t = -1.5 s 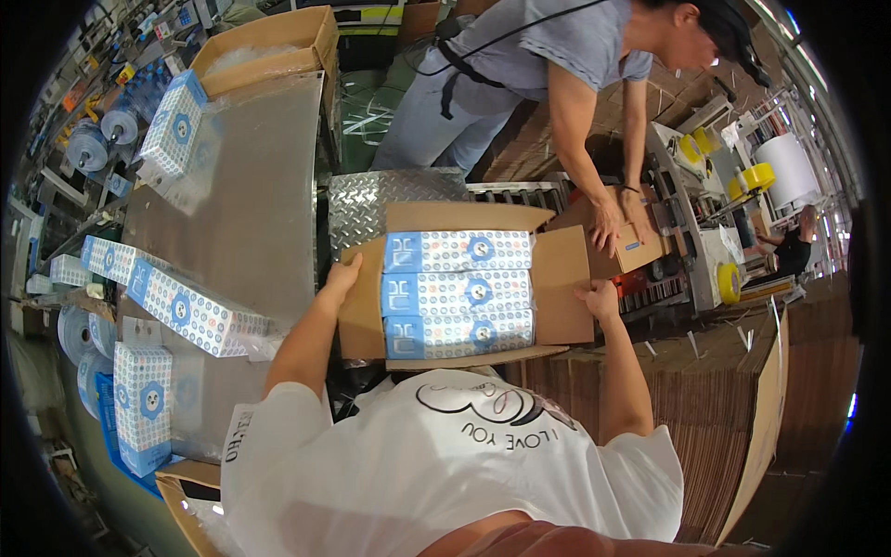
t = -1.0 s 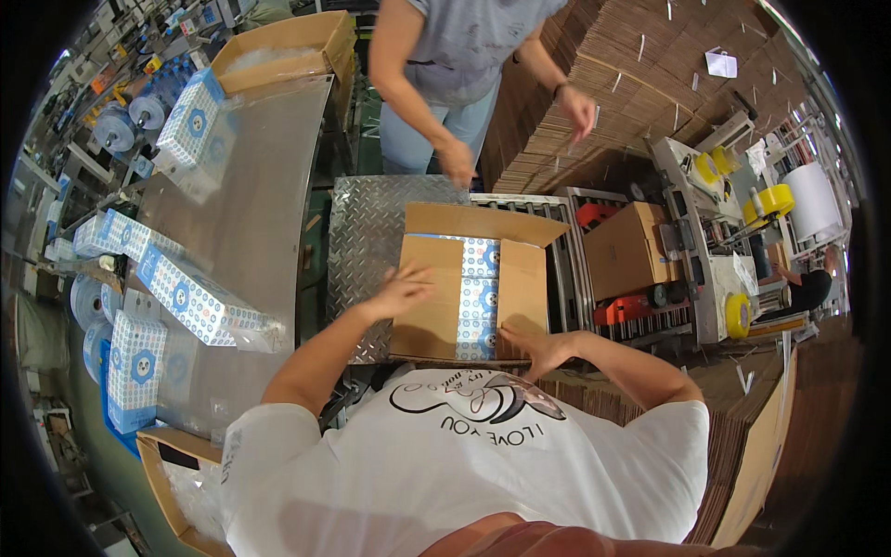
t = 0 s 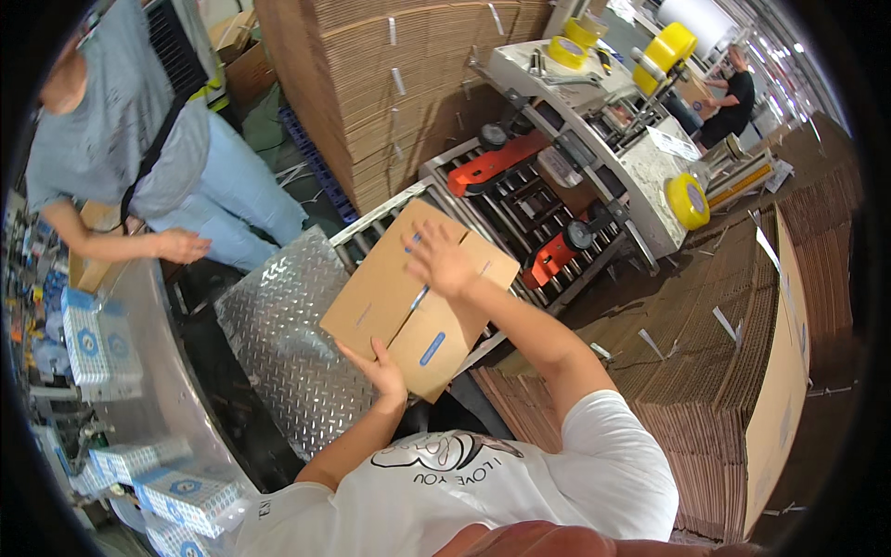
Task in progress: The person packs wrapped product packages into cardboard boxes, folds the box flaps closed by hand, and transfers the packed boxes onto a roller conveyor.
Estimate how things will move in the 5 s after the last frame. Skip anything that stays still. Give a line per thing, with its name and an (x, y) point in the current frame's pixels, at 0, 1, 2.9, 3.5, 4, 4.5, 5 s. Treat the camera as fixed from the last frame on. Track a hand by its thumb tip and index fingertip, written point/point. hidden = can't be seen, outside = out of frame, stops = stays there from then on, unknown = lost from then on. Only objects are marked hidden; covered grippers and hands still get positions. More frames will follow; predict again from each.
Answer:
brown cardboard box: (419, 298) (547, 276) hidden hidden hidden hidden hidden
brown cardboard box: (780, 369) (780, 369) (293, 378) (264, 412) (277, 406) (292, 403) (304, 409)
left hand: (376, 336)/(338, 335) (274, 431)/(264, 422) (279, 392)/(237, 364) (285, 418)/(248, 393) (205, 418)/(189, 399) (196, 440)/(216, 411) (264, 408)/(267, 395)
right hand: (415, 267)/(406, 239) (731, 410)/(780, 400) (330, 346)/(351, 307) (259, 354)/(206, 324) (372, 333)/(372, 330) (458, 337)/(433, 298) (275, 456)/(262, 430)

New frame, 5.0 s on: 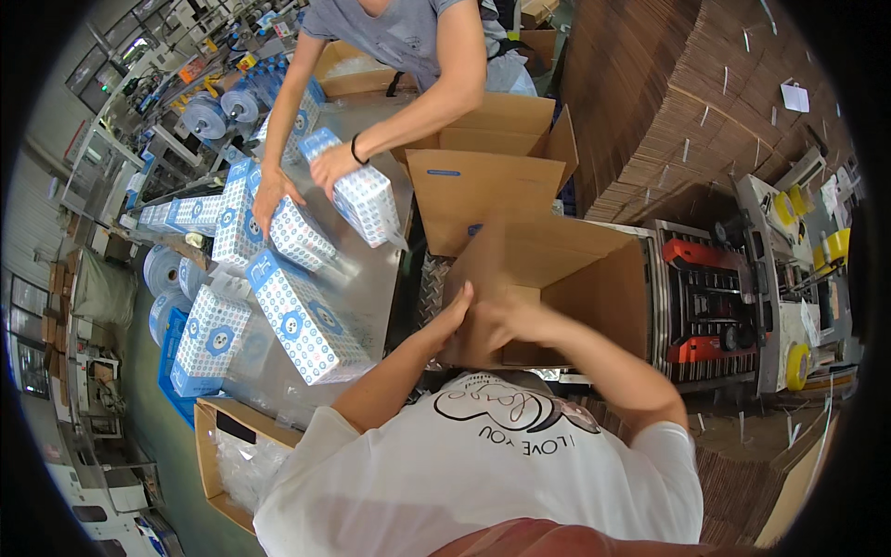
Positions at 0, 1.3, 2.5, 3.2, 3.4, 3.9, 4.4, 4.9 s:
brown cardboard box: (550, 295) (484, 303) stops
blue and white tissue pack: (303, 320) (312, 358) (542, 279) (458, 356) (461, 349) hidden hidden hidden
blue and white tissue pack: (239, 216) (239, 216) (468, 164) (478, 324) (463, 323) hidden hidden hidden
blue and white tissue pack: hidden (242, 228) (242, 228) (242, 228) (223, 232) (267, 274) (260, 324) (431, 322)
blue and white tissue pack: hidden (188, 218) (188, 218) (188, 218) (188, 218) (188, 218) (286, 248) (262, 253)
left hand: (464, 285)/(457, 282) (301, 370)/(304, 333) (465, 314)/(465, 246) (435, 327)/(443, 310) (282, 248)/(287, 222) (309, 282)/(287, 240) (294, 323)/(280, 297) (405, 334)/(399, 287)
right hand: (496, 312)/(490, 290) (431, 269)/(442, 264) (555, 211)/(546, 127) (481, 337)/(456, 313) (469, 331)/(461, 318) (241, 231)/(225, 213) (330, 236)/(294, 203) (361, 242)/(300, 177)

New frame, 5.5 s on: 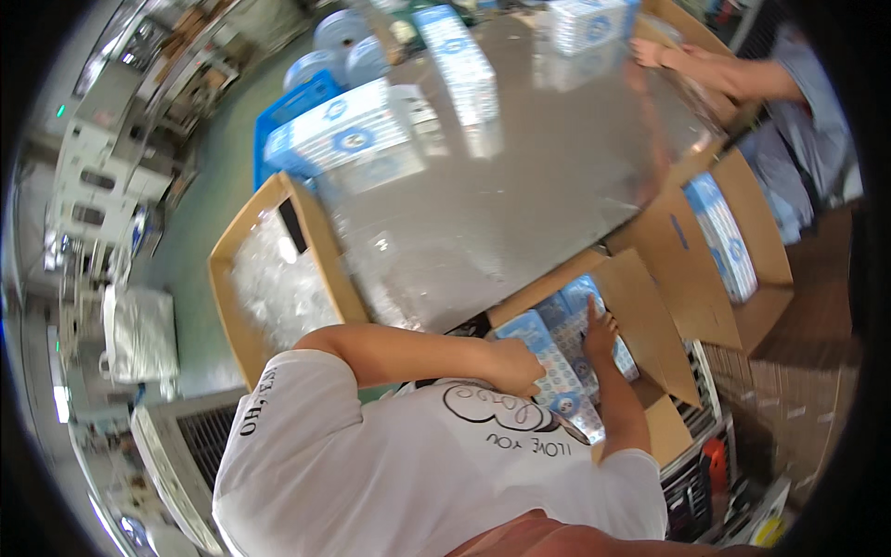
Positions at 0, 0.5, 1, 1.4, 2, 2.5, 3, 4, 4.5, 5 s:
blue and white tissue pack: hidden hidden (421, 23) (421, 23) (421, 23) (421, 23) (454, 56) (426, 246) (419, 252) (437, 239)
blue and white tissue pack: hidden hidden hidden hidden hidden (288, 1) (288, 1) (288, 1) (425, 52) (452, 136)
left hand: (521, 390)/(538, 373) (303, 256)/(301, 240) (361, 233)/(353, 219) (382, 206)/(378, 204) (559, 309)/(567, 306) (439, 274)/(432, 227) (447, 271)/(441, 224) (429, 219)/(420, 204) (420, 273)/(437, 225) (421, 261)/(447, 204)
right hand: (587, 333)/(594, 296) (367, 272)/(357, 247) (535, 249)/(540, 249) (613, 349)/(633, 331) (583, 259)/(587, 239) (393, 140)/(389, 124) (459, 88)/(465, 48) (457, 265)/(460, 223) (480, 85)/(484, 55) (524, 164)/(523, 100)

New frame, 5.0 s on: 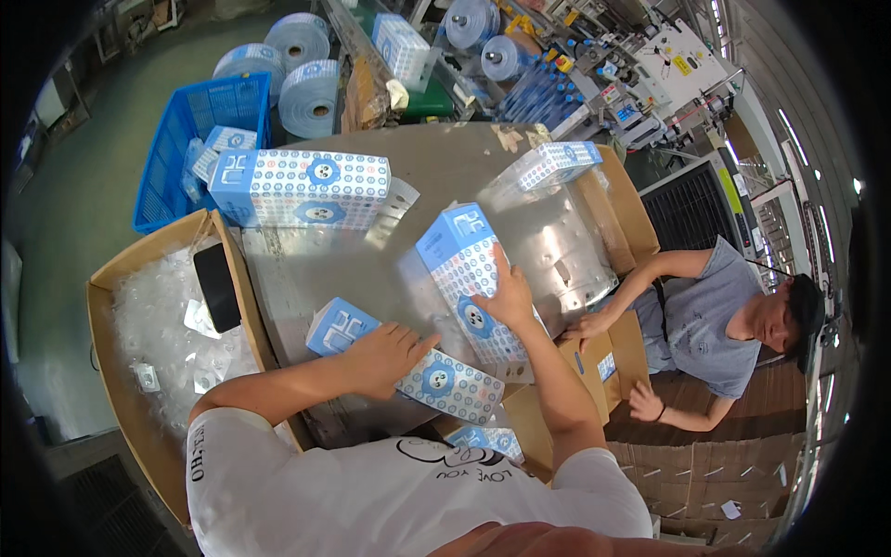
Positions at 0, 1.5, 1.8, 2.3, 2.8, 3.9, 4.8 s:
brown cardboard box: (512, 429) (511, 467) (548, 486) (564, 500) (568, 499) outside outside
blue and white tissue pack: (406, 362) (453, 474) (453, 474) hidden hidden hidden hidden
blue and white tissue pack: (473, 285) (517, 479) (517, 479) (517, 479) hidden hidden hidden
left hand: (390, 382)/(435, 337) (485, 374)/(475, 381) (523, 409)/(517, 398) (512, 451)/(519, 441) (517, 444)/(528, 418) (455, 465)/(451, 461) (466, 399)/(459, 397)
right hand: (483, 300)/(507, 248) (531, 521)/(524, 525) (534, 517)/(555, 510) (526, 501)/(567, 480) (537, 507)/(550, 507) outside outside

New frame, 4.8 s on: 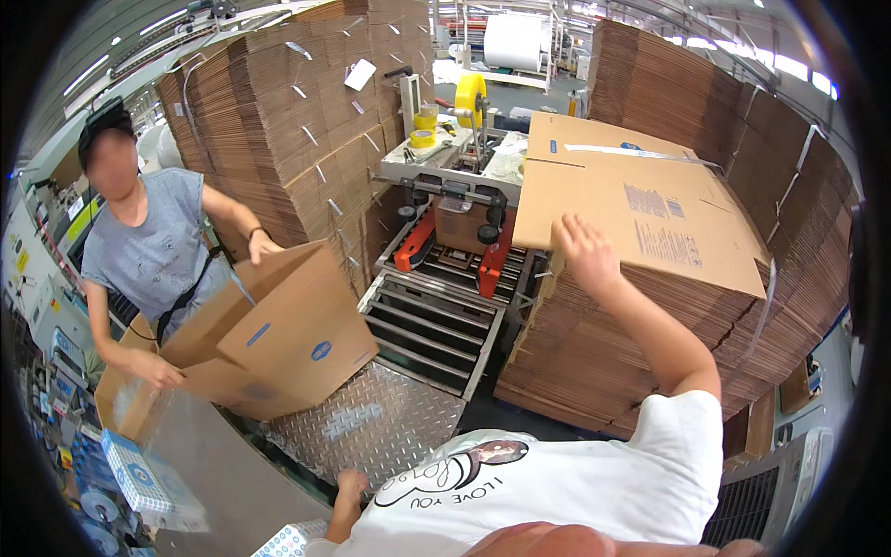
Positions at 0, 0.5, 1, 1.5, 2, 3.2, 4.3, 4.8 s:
brown cardboard box: (633, 202) (400, 313) (331, 395) (328, 381) (367, 363) (338, 414) (388, 411) (321, 506)
blue and white tissue pack: (283, 543) (283, 543) (283, 543) (283, 543) (283, 543) (283, 543) (283, 543) outside
left hand: (356, 461)/(360, 464) (357, 425)/(306, 406) (289, 417)/(283, 423) (258, 462)/(235, 476) (376, 392)/(346, 378) (281, 493)/(270, 491) (373, 482)/(357, 489) outside/(291, 547)
right hand: (567, 242)/(557, 221) (465, 226)/(465, 211) (387, 295)/(399, 272) (365, 299)/(374, 291) (403, 370)/(381, 355) (418, 363)/(422, 371) (415, 359)/(409, 342) (390, 410)/(392, 396)

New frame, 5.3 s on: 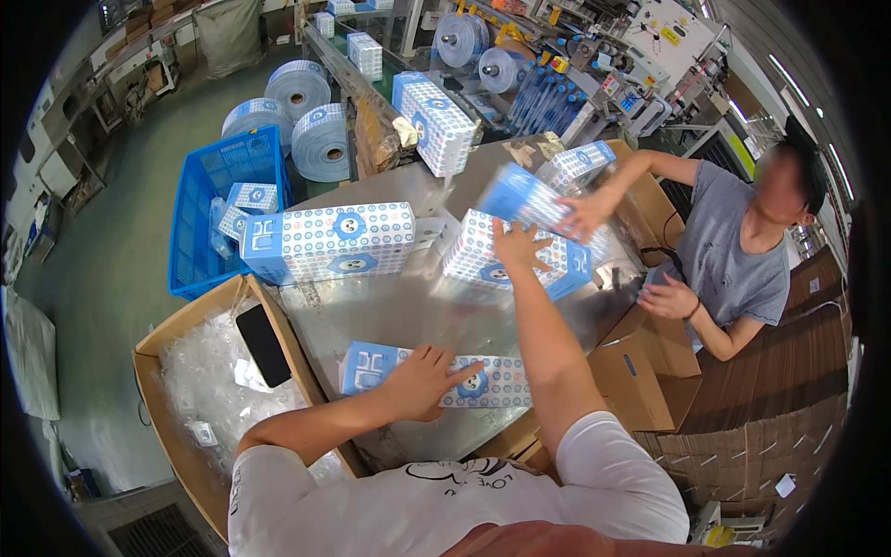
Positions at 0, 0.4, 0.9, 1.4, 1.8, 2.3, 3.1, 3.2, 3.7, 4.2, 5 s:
blue and white tissue pack: (439, 377) (443, 388) (634, 495) (519, 478) hidden hidden hidden hidden hidden hidden hidden
blue and white tissue pack: (515, 258) (530, 320) (652, 402) (569, 464) hidden hidden hidden hidden hidden hidden hidden
blue and white tissue pack: (365, 54) (365, 54) (365, 54) (365, 54) (365, 54) (496, 270) (487, 444) (461, 433) (369, 365) (666, 403) (575, 496)
blue and white tissue pack: hidden hidden hidden hidden (413, 79) (413, 79) (413, 79) (472, 198) (490, 282) (675, 362) (554, 440)
left hand: (441, 402)/(479, 360) (437, 411)/(486, 380) (578, 490)/(636, 478) (479, 481)/(495, 478) (491, 435)/(488, 438) (477, 418)/(483, 403) (448, 389)/(453, 353) (435, 380)/(453, 368) (390, 352)/(427, 341) (549, 413)/(556, 384) (506, 483)/(527, 464)
right hand: (497, 224)/(514, 227) (520, 325)/(520, 296) (631, 419)/(671, 348) (502, 459)/(512, 430) (502, 313)/(501, 287) (493, 292)/(501, 251) (551, 257)/(556, 219) (509, 228)/(515, 196) (540, 337)/(544, 285) (632, 350)/(662, 307) (528, 440)/(531, 412)

